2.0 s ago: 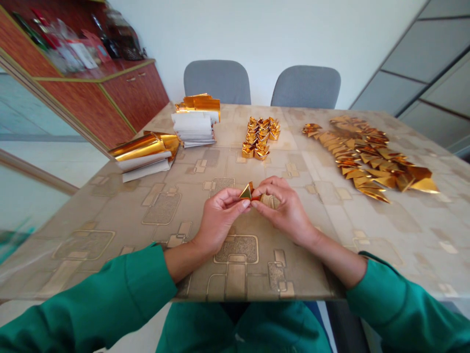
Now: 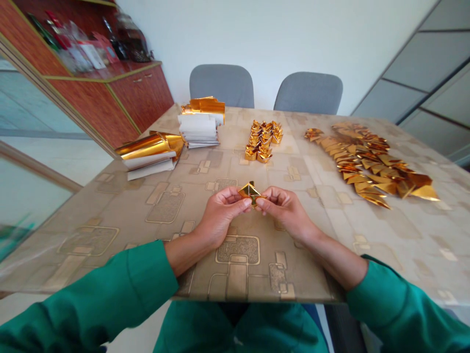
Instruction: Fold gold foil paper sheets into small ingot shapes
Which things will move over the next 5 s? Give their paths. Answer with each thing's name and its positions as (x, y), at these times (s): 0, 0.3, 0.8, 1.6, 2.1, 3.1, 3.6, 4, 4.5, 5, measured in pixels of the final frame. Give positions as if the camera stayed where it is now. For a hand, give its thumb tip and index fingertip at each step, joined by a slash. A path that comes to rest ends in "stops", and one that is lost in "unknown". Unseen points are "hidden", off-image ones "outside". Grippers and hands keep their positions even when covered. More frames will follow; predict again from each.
small folded gold foil ingot: (250, 192) (248, 194) (253, 200) (253, 205) (257, 189) (260, 198) (261, 213) (262, 214) (255, 204) (258, 206)
left hand: (253, 200)/(247, 198) (253, 201)/(246, 198) (256, 205)/(244, 203) (253, 196)/(248, 203) (251, 196)/(247, 198) (257, 201)/(252, 202) (259, 211)/(261, 214) (259, 209)/(260, 213) (257, 205)/(254, 203) (255, 205)/(255, 198)
right hand: (256, 200)/(261, 206) (258, 199)/(258, 207) (257, 201)/(261, 206) (254, 207)/(260, 212) (261, 195)/(263, 199) (273, 186)/(258, 203) (266, 202)/(280, 218) (269, 205)/(278, 216) (264, 201)/(264, 210) (265, 202)/(272, 211)

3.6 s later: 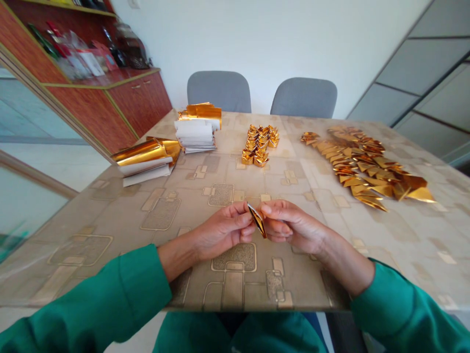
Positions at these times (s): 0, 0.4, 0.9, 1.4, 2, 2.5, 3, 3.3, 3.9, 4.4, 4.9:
small folded gold foil ingot: (257, 219) (258, 220) (251, 210) (254, 212) (251, 213) (250, 214) (249, 214) (251, 213) (253, 197) (255, 209) (250, 215)
left hand: (255, 217)/(257, 220) (254, 215)/(256, 219) (252, 211)/(250, 209) (250, 211)/(251, 203) (254, 212)/(254, 206) (255, 214)/(254, 207) (253, 216)/(254, 207) (252, 212)/(255, 206) (243, 198)/(248, 193) (247, 204)/(252, 193) (254, 213)/(253, 204)
right hand: (261, 208)/(276, 224) (264, 211)/(274, 221) (260, 207)/(260, 216) (261, 207)/(268, 216) (257, 207)/(265, 220) (255, 208)/(263, 219) (255, 208)/(266, 220) (258, 209)/(265, 217) (264, 199)/(267, 205) (262, 204)/(260, 206) (252, 213)/(254, 219)

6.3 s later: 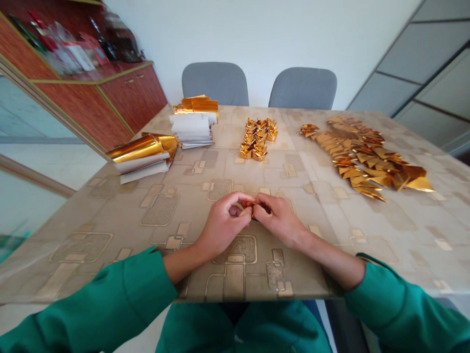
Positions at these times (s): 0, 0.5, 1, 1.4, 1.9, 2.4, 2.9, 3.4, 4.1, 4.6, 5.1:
small folded gold foil ingot: (250, 207) (250, 195) (256, 198) (268, 179) (275, 144) (271, 137) stops
gold foil sheet with white back: hidden hidden hidden hidden hidden hidden hidden (141, 153) (149, 157) (252, 181) (249, 213)
left hand: (253, 210)/(256, 204) (249, 197)/(245, 192) (251, 201)/(245, 195) (246, 201)/(242, 192) (238, 195)/(238, 188) (237, 194)/(238, 188) (213, 172)/(220, 170) (143, 170)/(139, 178) (132, 162)/(136, 161) (248, 189)/(250, 175) (232, 209)/(224, 176)
right hand: (252, 207)/(257, 216) (252, 204)/(255, 192) (255, 204)/(251, 202) (269, 186)/(265, 182) (281, 146)/(276, 148) (272, 140)/(272, 139) (286, 156)/(282, 156) (280, 181)/(279, 182) (277, 185)/(275, 185) (257, 209)/(261, 169) (276, 215)/(261, 214)

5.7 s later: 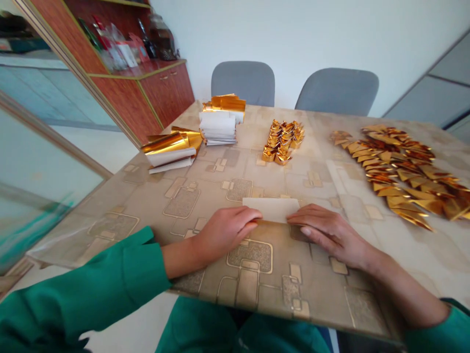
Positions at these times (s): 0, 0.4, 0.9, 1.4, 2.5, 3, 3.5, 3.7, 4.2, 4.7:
left hand: (256, 225)/(263, 222) (255, 217)/(261, 204) (274, 261)/(279, 221) (273, 262)/(277, 217) (273, 258)/(278, 220) (243, 251)/(257, 221) (245, 236)/(252, 221) (245, 231)/(252, 222) (254, 216)/(253, 217) (257, 213)/(251, 215)
right hand: (302, 230)/(288, 226) (293, 206)/(295, 216) (284, 204)/(290, 208) (286, 201)/(292, 207) (281, 228)/(278, 220) (289, 236)/(283, 220) (280, 232)/(276, 222) (303, 230)/(296, 224) (281, 226)/(275, 217) (284, 222)/(283, 217)

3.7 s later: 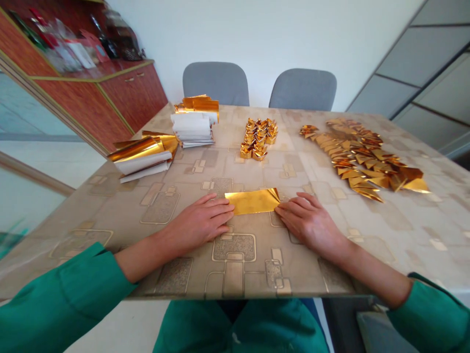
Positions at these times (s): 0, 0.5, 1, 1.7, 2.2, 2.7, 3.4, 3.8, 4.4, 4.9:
left hand: (229, 227)/(235, 218) (236, 212)/(236, 213) (239, 208)/(234, 211) (244, 209)/(246, 205) (240, 207)/(243, 202) (237, 207)/(238, 205) (242, 226)/(248, 217) (241, 230)/(247, 216) (233, 224)/(240, 212) (249, 223)/(253, 212)
right hand: (281, 217)/(275, 213) (262, 217)/(256, 209) (264, 213)/(264, 208) (255, 211)/(257, 214) (254, 207)/(263, 215) (255, 209)/(262, 214) (258, 212)/(260, 209) (263, 218)/(261, 220) (263, 219)/(259, 220) (260, 219)/(251, 215)

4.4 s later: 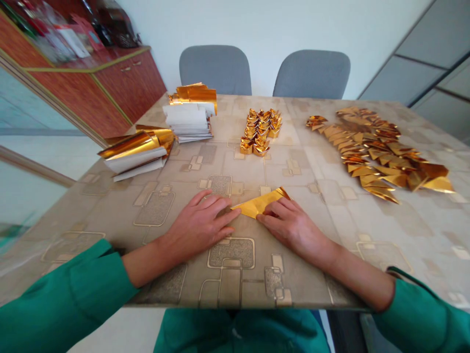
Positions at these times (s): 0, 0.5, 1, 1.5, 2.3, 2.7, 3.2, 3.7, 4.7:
gold foil sheet with white back: (256, 204) (257, 202) (260, 206) (263, 204) (265, 222) (256, 225) (270, 219) (248, 216) (247, 219)
left hand: (231, 227)/(238, 213) (248, 226)/(252, 214) (249, 242)/(254, 220) (244, 211)/(245, 212) (250, 213)/(250, 206) (245, 213)/(248, 207) (246, 200)/(244, 203) (249, 194)/(241, 194) (229, 247)/(239, 245)
right hand: (263, 222)/(259, 222) (260, 222)/(251, 217) (281, 223)/(272, 221) (273, 218)/(275, 208) (276, 220)/(269, 203) (273, 235)/(265, 232) (297, 215)/(277, 185) (268, 231)/(255, 210) (253, 229)/(256, 232)

